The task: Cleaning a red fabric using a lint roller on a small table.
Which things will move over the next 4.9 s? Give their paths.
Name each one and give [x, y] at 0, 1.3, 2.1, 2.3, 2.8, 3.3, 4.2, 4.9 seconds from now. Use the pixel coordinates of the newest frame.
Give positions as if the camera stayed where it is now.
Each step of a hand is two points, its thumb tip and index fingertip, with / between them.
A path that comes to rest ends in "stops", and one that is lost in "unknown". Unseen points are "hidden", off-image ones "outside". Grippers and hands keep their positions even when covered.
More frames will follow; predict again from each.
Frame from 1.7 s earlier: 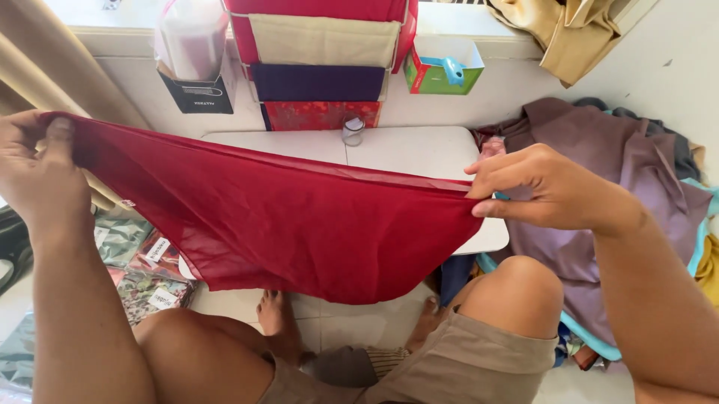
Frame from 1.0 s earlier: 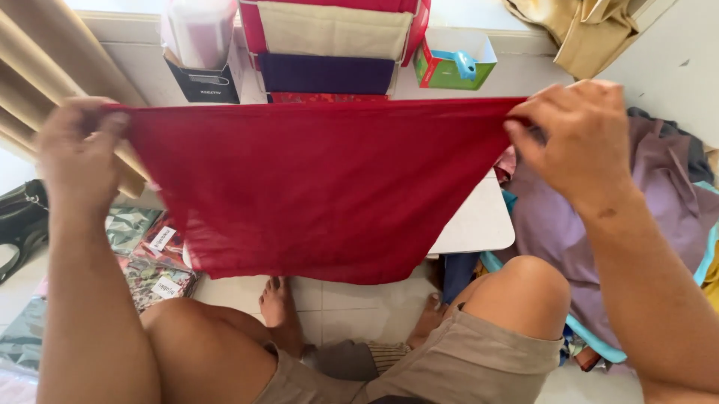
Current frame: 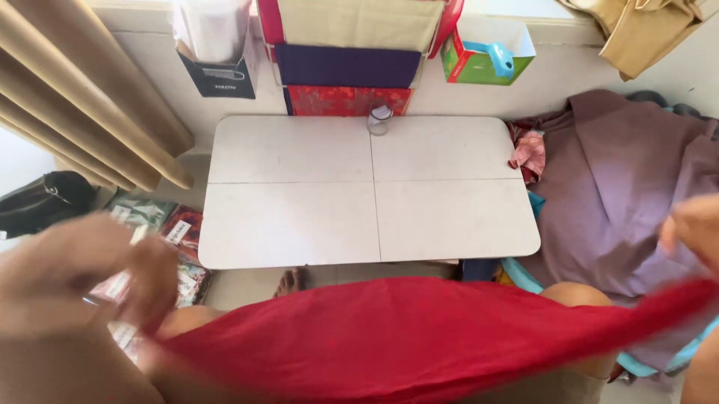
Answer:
red fabric: [393, 337] [371, 214] [369, 201] stops
blue lint roller: [492, 54] [492, 54] [492, 54] [492, 54] [492, 54] [492, 54] [519, 58] [455, 158]
left hand: [132, 316]/[125, 322] [278, 146]/[274, 147] [333, 203]/[319, 164] [332, 197]/[317, 160] [324, 189]/[312, 153] [327, 230]/[315, 183] [312, 210]/[315, 181] [297, 219]/[289, 202]

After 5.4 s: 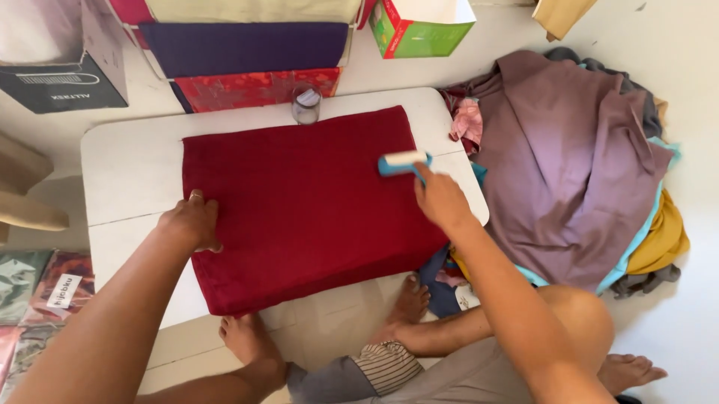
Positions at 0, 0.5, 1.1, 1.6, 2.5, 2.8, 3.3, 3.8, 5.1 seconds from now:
blue lint roller: [408, 166] [340, 248] [430, 203] [238, 275] [427, 198] [398, 194] [220, 241] [327, 199] [214, 197]
left hand: [217, 252]/[209, 212] [206, 261]/[204, 216] [207, 276]/[208, 214] [188, 216]/[203, 196] [202, 262]/[201, 218] [197, 251]/[202, 216] [171, 230]/[189, 201] [203, 254]/[200, 214] [194, 248]/[179, 194]
right hand: [418, 181]/[418, 168] [372, 251]/[354, 233] [468, 203]/[441, 191] [274, 268]/[254, 263] [455, 196]/[436, 186] [429, 192]/[410, 182] [254, 235]/[231, 226] [355, 198]/[338, 186] [247, 194]/[226, 182]

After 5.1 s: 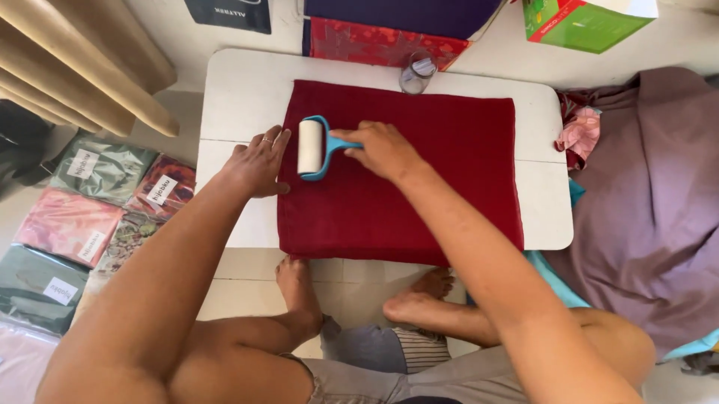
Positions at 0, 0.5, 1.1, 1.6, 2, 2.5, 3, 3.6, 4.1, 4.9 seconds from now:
blue lint roller: [321, 147] [494, 157] [424, 140] [309, 114] [401, 120] [511, 135] [500, 163] [503, 151] [510, 250] [513, 203]
left hand: [283, 189]/[283, 134] [283, 199]/[283, 144] [285, 198]/[288, 141] [294, 186]/[282, 138] [290, 192]/[293, 145] [288, 189]/[288, 137] [288, 192]/[290, 141] [286, 200]/[294, 139] [277, 218]/[291, 143] [285, 222]/[294, 151]
right hand: [350, 154]/[334, 136] [520, 164]/[507, 145] [450, 149]/[441, 128] [337, 117]/[320, 98] [426, 130]/[414, 111] [535, 157]/[532, 133] [504, 184]/[510, 169] [510, 173]/[516, 157] [516, 277]/[526, 255] [515, 231]/[527, 210]

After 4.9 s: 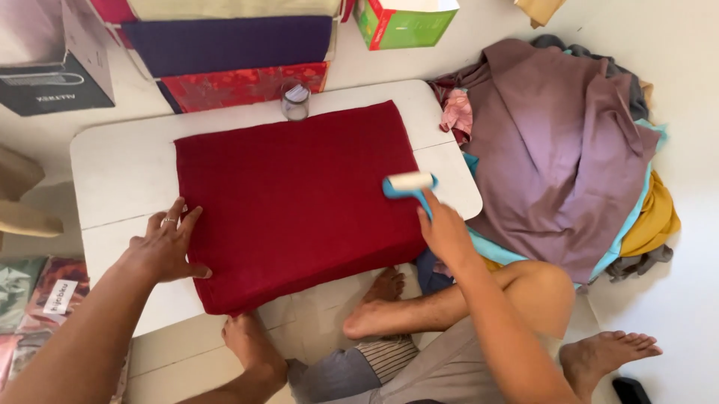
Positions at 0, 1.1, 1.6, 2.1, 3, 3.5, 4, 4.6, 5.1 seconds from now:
blue lint roller: [412, 187] [356, 122] [392, 224] [336, 214] [331, 228] [302, 246] [255, 138] [303, 275] [244, 179]
left hand: [207, 279]/[195, 207] [201, 278]/[195, 214] [199, 274]/[192, 209] [200, 276]/[184, 208] [201, 278]/[189, 207] [204, 280]/[190, 206] [198, 280]/[190, 208] [181, 254]/[182, 199] [187, 242]/[179, 205]
right hand: [422, 212]/[427, 190] [364, 140]/[367, 123] [398, 251]/[402, 224] [345, 241]/[347, 219] [336, 261]/[342, 230] [313, 277]/[316, 244] [262, 160]/[268, 137] [314, 301]/[316, 271] [251, 207]/[259, 185]

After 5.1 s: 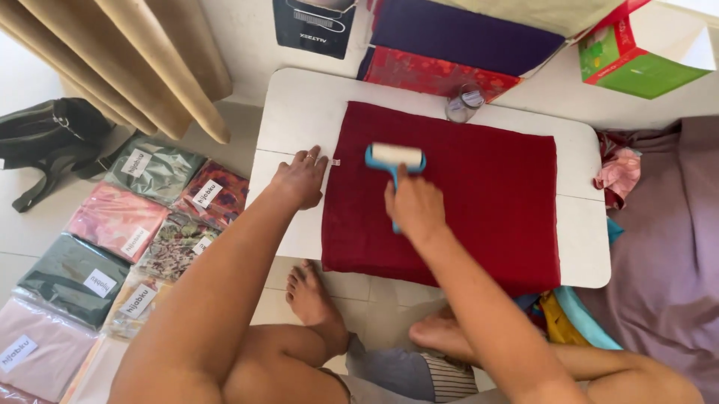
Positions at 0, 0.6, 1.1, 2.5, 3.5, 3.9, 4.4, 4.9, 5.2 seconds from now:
blue lint roller: [395, 163] [388, 199] [369, 249] [340, 240] [561, 260] [579, 266] [535, 233] [528, 147] [529, 227]
left hand: [315, 195]/[321, 161] [315, 193]/[321, 156] [305, 189]/[313, 155] [303, 198]/[322, 182] [326, 230]/[331, 200] [325, 201]/[338, 171] stops
right hand: [391, 190]/[403, 173] [380, 229]/[396, 206] [368, 279]/[381, 251] [365, 265]/[355, 240] [590, 275]/[581, 257] [601, 293]/[600, 271] [545, 253]/[551, 240] [529, 167]/[538, 156] [530, 256]/[539, 240]

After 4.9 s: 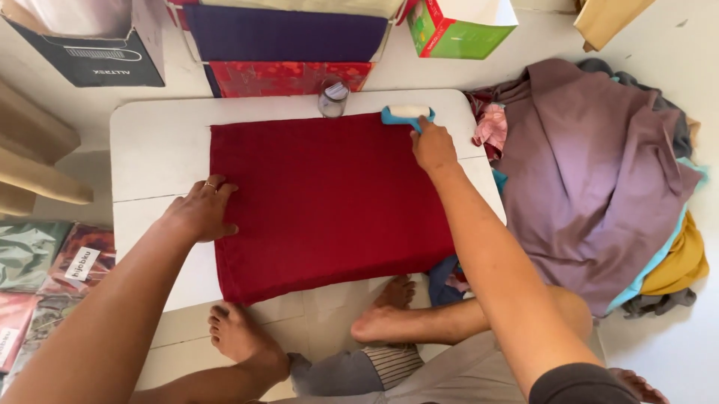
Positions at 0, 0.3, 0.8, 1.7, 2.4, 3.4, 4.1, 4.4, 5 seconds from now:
blue lint roller: [409, 117] [425, 191] [415, 238] [380, 134] [226, 146] [448, 130] [426, 132] [427, 138] [446, 243]
left hand: [233, 229]/[231, 190] [227, 228]/[230, 189] [227, 232]/[230, 187] [233, 234]/[229, 192] [217, 214]/[224, 190] [228, 230]/[221, 200] [230, 238]/[234, 190] [230, 241]/[233, 189] [231, 250]/[236, 189]
right hand: [415, 135]/[421, 123] [432, 217]/[437, 199] [427, 257]/[430, 240] [402, 143]/[394, 130] [254, 135]/[234, 134] [478, 127]/[459, 122] [435, 151]/[436, 137] [435, 163]/[437, 143] [469, 269]/[463, 242]

